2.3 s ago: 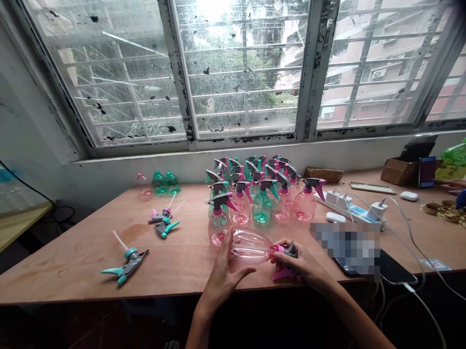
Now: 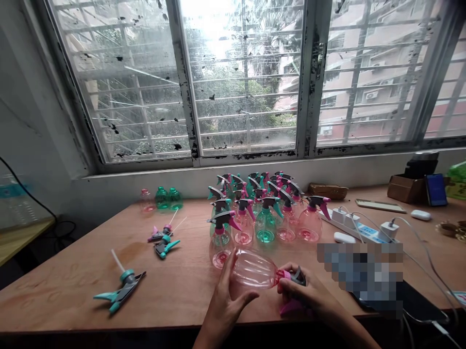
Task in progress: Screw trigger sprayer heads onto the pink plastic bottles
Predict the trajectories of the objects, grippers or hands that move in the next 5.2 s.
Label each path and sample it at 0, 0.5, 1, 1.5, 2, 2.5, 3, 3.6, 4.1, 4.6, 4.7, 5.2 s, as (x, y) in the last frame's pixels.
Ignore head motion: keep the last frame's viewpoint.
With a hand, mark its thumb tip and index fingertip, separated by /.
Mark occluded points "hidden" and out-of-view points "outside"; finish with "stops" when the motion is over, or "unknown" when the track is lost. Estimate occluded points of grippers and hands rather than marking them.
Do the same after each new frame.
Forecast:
left hand: (253, 289)/(234, 250) (251, 286)/(235, 250) (252, 286)/(235, 250) (253, 287)/(236, 250) (251, 281)/(239, 249) (249, 280)/(239, 255) (250, 281)/(239, 260) (249, 279)/(240, 258) (250, 280)/(240, 256) (248, 280)/(239, 258) (250, 282)/(240, 260) (251, 283)/(240, 263)

